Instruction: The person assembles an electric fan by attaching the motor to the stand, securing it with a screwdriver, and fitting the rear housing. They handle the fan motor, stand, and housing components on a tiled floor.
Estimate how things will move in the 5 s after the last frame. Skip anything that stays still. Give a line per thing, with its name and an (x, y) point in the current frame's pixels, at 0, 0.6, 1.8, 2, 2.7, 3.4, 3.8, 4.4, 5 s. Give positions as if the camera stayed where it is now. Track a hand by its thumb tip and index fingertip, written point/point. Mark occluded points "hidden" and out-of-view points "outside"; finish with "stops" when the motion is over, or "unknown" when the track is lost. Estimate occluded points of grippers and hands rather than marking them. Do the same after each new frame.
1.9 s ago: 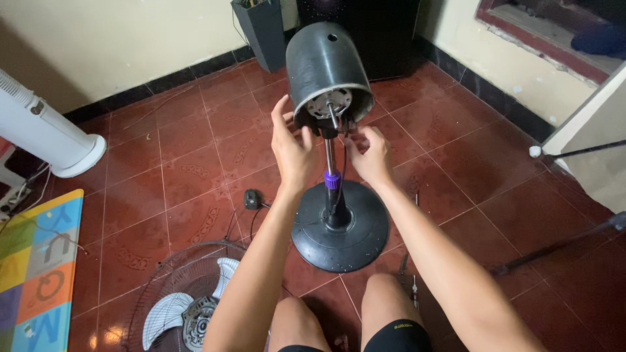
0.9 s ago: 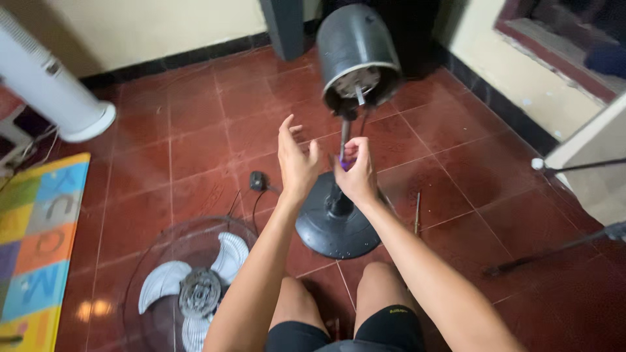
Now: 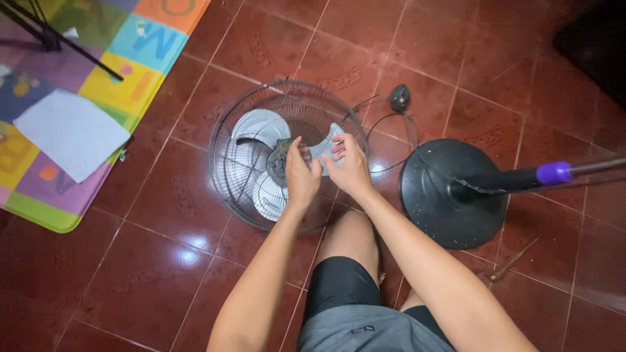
round black motor cover plate: (286, 162) (275, 155) (366, 153) (418, 169) (587, 261) outside outside outside outside
left hand: (316, 160)/(299, 139) (269, 170)/(252, 154) (338, 145)/(341, 141) (383, 155)/(387, 150) (525, 211)/(526, 207) outside outside outside outside
right hand: (324, 158)/(335, 140) (286, 165)/(294, 150) (395, 173)/(396, 160) (447, 196)/(453, 185) outside outside outside outside outside

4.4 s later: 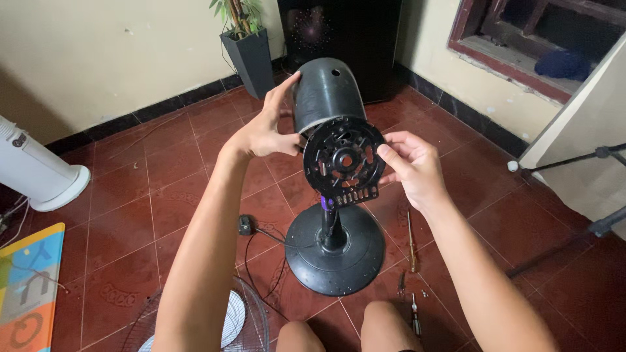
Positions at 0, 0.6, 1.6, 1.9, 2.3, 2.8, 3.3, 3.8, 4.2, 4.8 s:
round black motor cover plate: (344, 159) (343, 162) (344, 150) (342, 149) (342, 143) (339, 140) (338, 139) (334, 141) (342, 138) (336, 134)
left hand: (300, 145)/(299, 67) (302, 144)/(297, 63) (304, 136)/(310, 65) (300, 135)/(308, 64) (299, 135)/(310, 66) (294, 133)/(302, 70) (299, 125)/(298, 71) (300, 110)/(286, 70) (309, 125)/(291, 69) (315, 147)/(286, 77)
right hand: (382, 148)/(379, 143) (381, 150)/(379, 144) (382, 144)/(383, 126) (378, 143)/(379, 124) (372, 141)/(378, 120) (363, 146)/(373, 116) (362, 142)/(375, 117) (362, 143)/(377, 130) (367, 142)/(382, 130) (360, 151)/(361, 144)

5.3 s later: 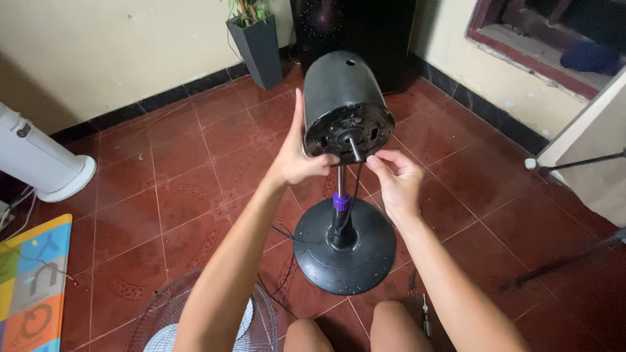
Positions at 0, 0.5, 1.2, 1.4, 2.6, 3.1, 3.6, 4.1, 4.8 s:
round black motor cover plate: (349, 133) (348, 132) (359, 142) (359, 142) (349, 138) stops
dark gray fan motor housing: (343, 85) (341, 84) (345, 87) (344, 88) (310, 122) stops
left hand: (331, 160)/(296, 86) (325, 166)/(323, 119) (330, 170)/(329, 142) (328, 170)/(325, 140) (419, 251)/(423, 221) (419, 275)/(430, 255) (410, 290)/(419, 271) (398, 290)/(403, 277) (402, 295)/(402, 287)
right hand: (371, 159)/(374, 152) (370, 156)/(372, 152) (372, 165)/(376, 148) (375, 165)/(379, 148) (428, 223)/(436, 210) (436, 259)/(439, 253) (432, 284)/(433, 279) (450, 299)/(450, 293) (443, 300)/(445, 295)

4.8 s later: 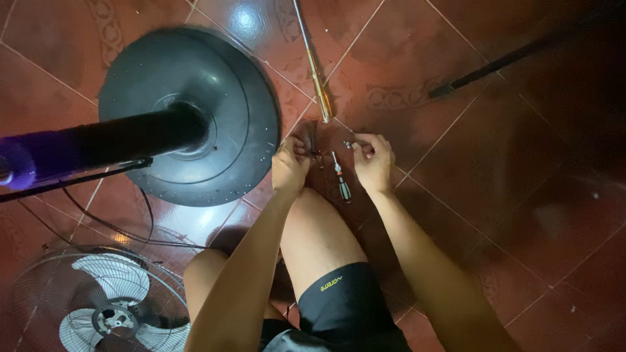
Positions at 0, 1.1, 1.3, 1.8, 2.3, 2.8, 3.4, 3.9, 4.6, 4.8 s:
small metal screw: (319, 162) (319, 164) (317, 162) (300, 161) (191, 244) hidden hidden hidden hidden hidden
left hand: (303, 156)/(300, 146) (317, 164)/(312, 162) (315, 163)/(312, 159) (294, 162)/(292, 153) (182, 224)/(174, 192) unknown
right hand: (356, 144)/(357, 136) (324, 172)/(323, 166) (320, 170)/(320, 162) (305, 174)/(304, 165) (193, 282)/(182, 278) unknown

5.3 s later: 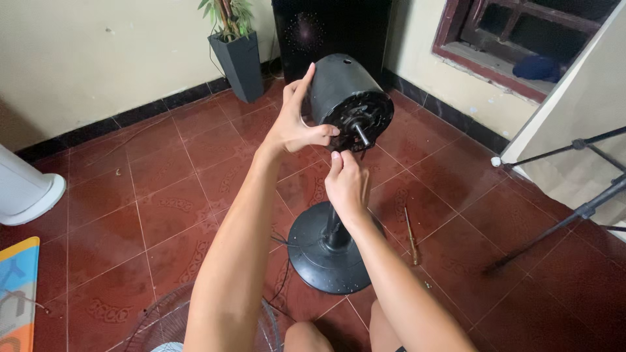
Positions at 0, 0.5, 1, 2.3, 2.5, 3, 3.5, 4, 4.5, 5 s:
round black motor cover plate: (358, 121) (356, 124) (360, 122) (358, 131) (357, 131) (376, 129) stops
dark gray fan motor housing: (342, 82) (343, 83) (346, 82) (346, 89) (344, 89) (336, 97) stops
long amber-handled screwdriver: (411, 235) (411, 235) (411, 235) (411, 235) (411, 235) (411, 235) (411, 235) (411, 235) (423, 239) (417, 231)
left hand: (333, 135)/(312, 63) (333, 135)/(316, 65) (335, 135)/(317, 63) (333, 140)/(319, 68) (333, 140)/(314, 69) (344, 172)/(304, 136) (419, 241)/(419, 222) (423, 268)/(422, 250) (419, 271)/(421, 257) (415, 258)/(418, 251)
right hand: (334, 152)/(337, 161) (332, 158)/(338, 157) (336, 155)/(341, 158) (333, 166)/(335, 168) (336, 172)/(340, 176) (377, 207)/(382, 208) (427, 221)/(433, 220) (432, 258)/(439, 256) (424, 262)/(430, 261) (423, 256)/(428, 252)

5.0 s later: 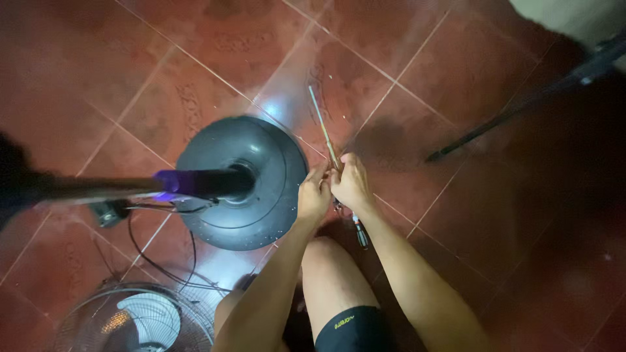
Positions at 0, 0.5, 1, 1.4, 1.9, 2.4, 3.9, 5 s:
long amber-handled screwdriver: (325, 132) (298, 146) outside outside outside outside outside (120, 329)
left hand: (324, 180)/(328, 166) (280, 199)/(284, 186) outside unknown
right hand: (336, 170)/(342, 161) (320, 204)/(328, 182) outside outside outside outside outside outside

